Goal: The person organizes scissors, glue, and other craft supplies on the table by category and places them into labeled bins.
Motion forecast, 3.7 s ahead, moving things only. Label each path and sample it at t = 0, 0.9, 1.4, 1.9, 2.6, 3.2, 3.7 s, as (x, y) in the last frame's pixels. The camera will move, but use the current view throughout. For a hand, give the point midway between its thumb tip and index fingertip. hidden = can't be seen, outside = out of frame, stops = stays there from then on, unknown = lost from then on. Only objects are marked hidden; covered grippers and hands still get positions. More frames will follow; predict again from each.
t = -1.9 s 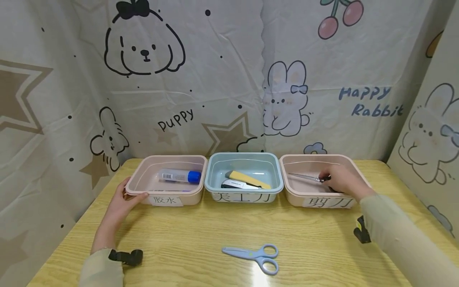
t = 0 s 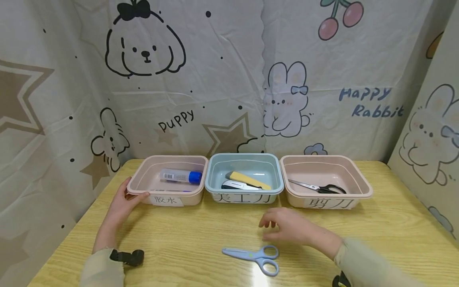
light blue scissors: (254, 256) (255, 258) (258, 252) (264, 239) (286, 203) (307, 184) (315, 177)
right hand: (261, 231) (258, 256) (260, 249) (264, 237) (281, 204) (298, 185) (307, 176)

